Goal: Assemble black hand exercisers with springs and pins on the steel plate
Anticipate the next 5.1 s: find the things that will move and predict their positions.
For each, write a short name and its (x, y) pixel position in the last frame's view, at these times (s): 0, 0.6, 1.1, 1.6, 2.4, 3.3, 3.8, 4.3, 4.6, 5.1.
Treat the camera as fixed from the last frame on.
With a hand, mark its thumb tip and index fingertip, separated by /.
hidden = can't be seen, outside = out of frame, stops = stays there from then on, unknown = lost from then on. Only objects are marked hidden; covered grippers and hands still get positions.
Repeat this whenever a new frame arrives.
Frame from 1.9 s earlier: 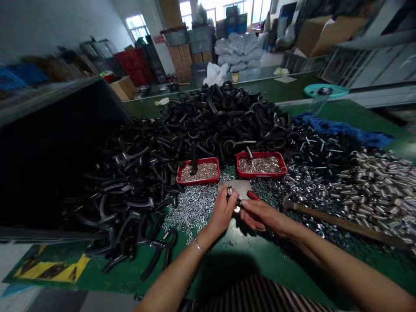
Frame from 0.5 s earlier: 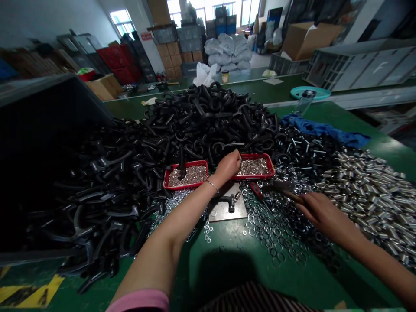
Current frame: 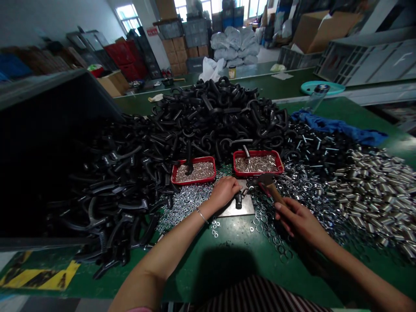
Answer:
wooden-handled hammer: (291, 218) (293, 212) (276, 207) (274, 219) stops
black exerciser handle with spring: (237, 198) (236, 198) (240, 200) (256, 204) (246, 214) (251, 220) (248, 219) (251, 219) (250, 230) (237, 207)
black hooked exerciser handle: (189, 158) (189, 158) (189, 158) (182, 150) (230, 203) (235, 195) (236, 200) (238, 204) (243, 213) (228, 195)
left hand: (241, 186)/(238, 189) (247, 209)/(239, 180) (250, 212)/(239, 185) (192, 156)/(186, 153) (238, 201)/(238, 195) (243, 197)/(243, 201) unknown
right hand: (276, 204)/(276, 208) (277, 208)/(273, 204) (263, 197)/(259, 186) (264, 200)/(262, 193) (248, 190)/(254, 198) (247, 197)/(250, 198) (249, 197)/(250, 199) (251, 203)/(252, 208) (249, 210)/(246, 214) (251, 164)/(251, 166)

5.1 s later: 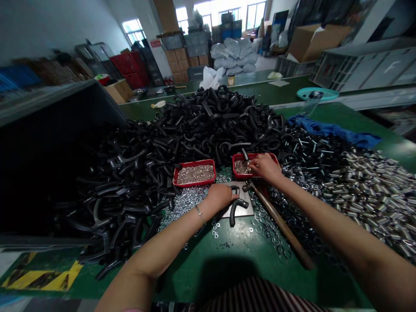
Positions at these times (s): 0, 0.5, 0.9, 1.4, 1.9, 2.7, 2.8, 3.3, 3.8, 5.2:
wooden-handled hammer: (276, 220) (276, 220) (276, 220) (276, 220) (276, 220) (279, 217) (279, 216) (272, 208) (294, 200) (307, 207)
red-handled awl: (262, 191) (262, 191) (262, 191) (262, 191) (262, 191) (262, 191) (262, 191) (262, 191) (262, 191) (258, 174)
black exerciser handle with spring: (236, 208) (235, 205) (235, 205) (235, 206) (234, 207) (239, 206) (239, 207) (240, 207) (240, 199) (231, 201)
black hooked exerciser handle: (228, 196) (224, 200) (224, 200) (227, 194) (228, 195) (230, 195) (230, 195) (230, 195) (232, 190) (243, 203)
left hand: (239, 192)/(231, 192) (241, 164)/(242, 166) (231, 166)/(234, 167) (228, 192)/(229, 193) (228, 193)/(230, 196) (236, 212)/(238, 198) (235, 213)/(238, 198) (234, 212)/(237, 199) (235, 204)/(237, 190) (236, 204)/(233, 191)
right hand: (249, 167)/(249, 168) (249, 162)/(248, 163) (258, 165)/(253, 163) (240, 182)/(241, 186) (239, 187)/(241, 186) (263, 198)/(266, 195) (265, 198)/(268, 195) (261, 195)/(258, 191) (278, 187)/(280, 182) (252, 178)/(253, 178)

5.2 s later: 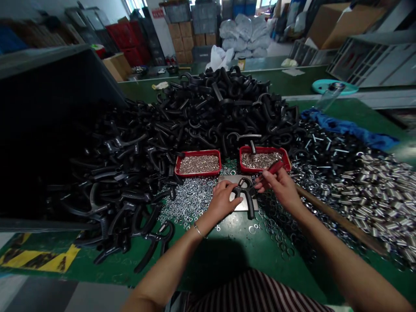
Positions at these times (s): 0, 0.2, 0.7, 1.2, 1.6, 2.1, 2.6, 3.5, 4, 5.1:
wooden-handled hammer: (333, 215) (333, 215) (333, 215) (333, 215) (333, 215) (333, 215) (333, 215) (333, 215) (333, 215) (315, 222)
red-handled awl: (272, 170) (261, 173) (245, 172) (263, 179) (264, 181) stops
left hand: (242, 200)/(240, 185) (242, 199)/(239, 186) (243, 199)/(239, 186) (243, 200)/(239, 186) (194, 163)/(195, 164) (193, 161)/(195, 161) (241, 187)/(239, 188) (231, 185)/(236, 184) (207, 166)/(211, 166) (216, 168)/(216, 166)
right hand: (264, 174)/(264, 174) (254, 174)/(255, 175) (241, 176)/(246, 176) (258, 181)/(261, 184) (228, 166)/(227, 168) (208, 164)/(208, 164) (228, 160)/(226, 160) (244, 190)/(243, 191) (243, 192)/(244, 192) (296, 208)/(298, 209)

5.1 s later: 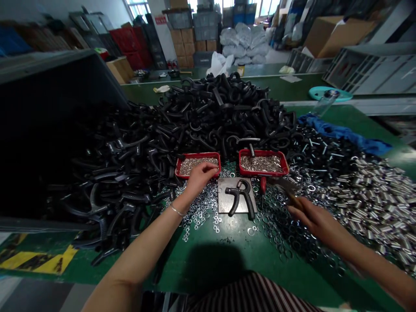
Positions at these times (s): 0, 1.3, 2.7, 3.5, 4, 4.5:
wooden-handled hammer: (312, 222) (295, 222) (294, 211) (277, 190) (281, 206) (320, 220)
black exerciser handle with spring: (234, 198) (234, 198) (235, 201) (240, 197) (235, 195) (146, 240)
black hooked exerciser handle: (248, 199) (248, 199) (249, 202) (251, 201) (251, 203) (160, 246)
left hand: (216, 169)/(216, 167) (241, 177)/(242, 180) (242, 181)/(241, 182) (247, 202)/(244, 193) (239, 203)/(237, 202) (148, 255)/(144, 258)
right hand: (294, 209)/(295, 211) (281, 198)/(273, 206) (276, 192)/(269, 193) (259, 183)/(260, 189) (265, 198)/(262, 199) (301, 218)/(299, 208)

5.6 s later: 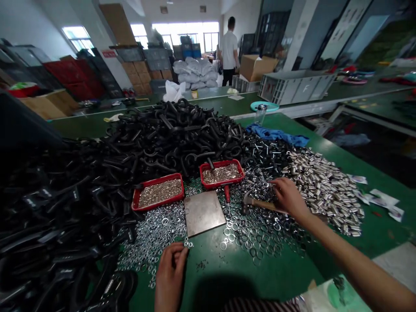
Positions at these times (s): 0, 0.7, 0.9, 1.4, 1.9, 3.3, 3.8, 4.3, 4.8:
blue cloth: (276, 135) (276, 135) (276, 135) (277, 134) hidden (286, 280) (228, 278) (211, 281) (199, 270)
left hand: (186, 250)/(183, 250) (205, 207)/(205, 208) (207, 207)/(206, 208) (208, 206)/(206, 208) (210, 205)/(207, 208) (207, 209)/(207, 211) (202, 210)/(205, 209) (220, 211)/(222, 210) (196, 246)/(196, 243)
right hand: (275, 188)/(269, 184) (318, 186)/(311, 183) (332, 176)/(325, 172) (273, 131)/(279, 128) unknown

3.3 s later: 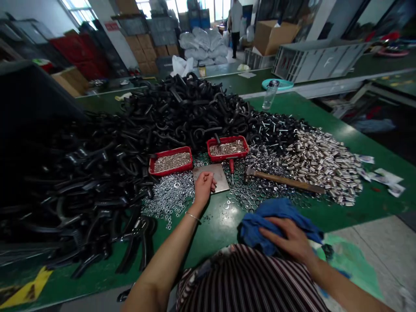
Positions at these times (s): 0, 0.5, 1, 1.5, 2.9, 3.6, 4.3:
blue cloth: (276, 225) (228, 226) (215, 221) (206, 214) (218, 211) stops
left hand: (213, 173)/(213, 176) (210, 165)/(212, 167) (225, 174)/(226, 175) (204, 200)/(204, 198) (219, 174)/(219, 174) (212, 155)/(215, 155) (219, 165)/(220, 165)
right hand: (267, 235)/(260, 224) (216, 235)/(214, 220) (241, 181)/(235, 181) (224, 215)/(213, 202) (276, 149)/(272, 149) (253, 156)/(255, 155) (257, 149)/(256, 147)

